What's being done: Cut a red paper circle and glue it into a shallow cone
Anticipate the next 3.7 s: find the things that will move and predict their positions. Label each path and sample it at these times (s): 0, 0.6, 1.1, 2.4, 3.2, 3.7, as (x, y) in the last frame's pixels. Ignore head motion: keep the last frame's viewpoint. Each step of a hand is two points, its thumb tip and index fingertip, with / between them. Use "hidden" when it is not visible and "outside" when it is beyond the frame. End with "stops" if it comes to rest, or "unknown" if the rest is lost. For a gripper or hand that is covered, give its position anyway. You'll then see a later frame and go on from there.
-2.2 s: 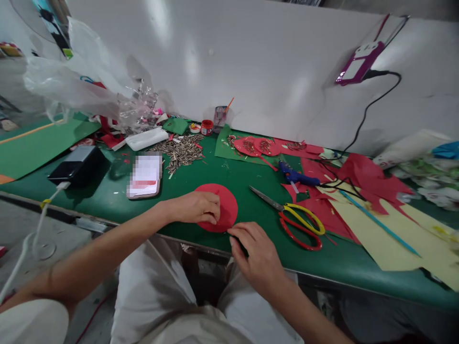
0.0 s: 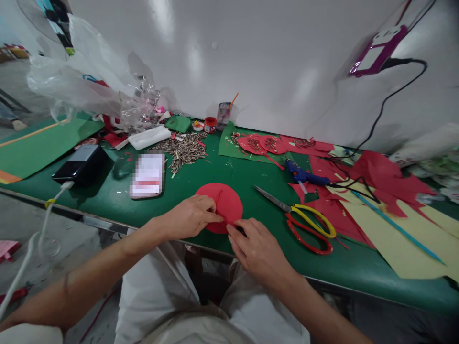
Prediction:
left hand: (213, 217)/(224, 221) (208, 215)/(220, 216) (207, 219)/(221, 219) (218, 238)/(222, 212) (220, 218)/(223, 200) (214, 235)/(218, 208)
right hand: (232, 236)/(227, 227) (233, 237)/(226, 226) (234, 236)/(228, 226) (228, 239)/(224, 223) (221, 248)/(217, 226) (238, 240)/(231, 220)

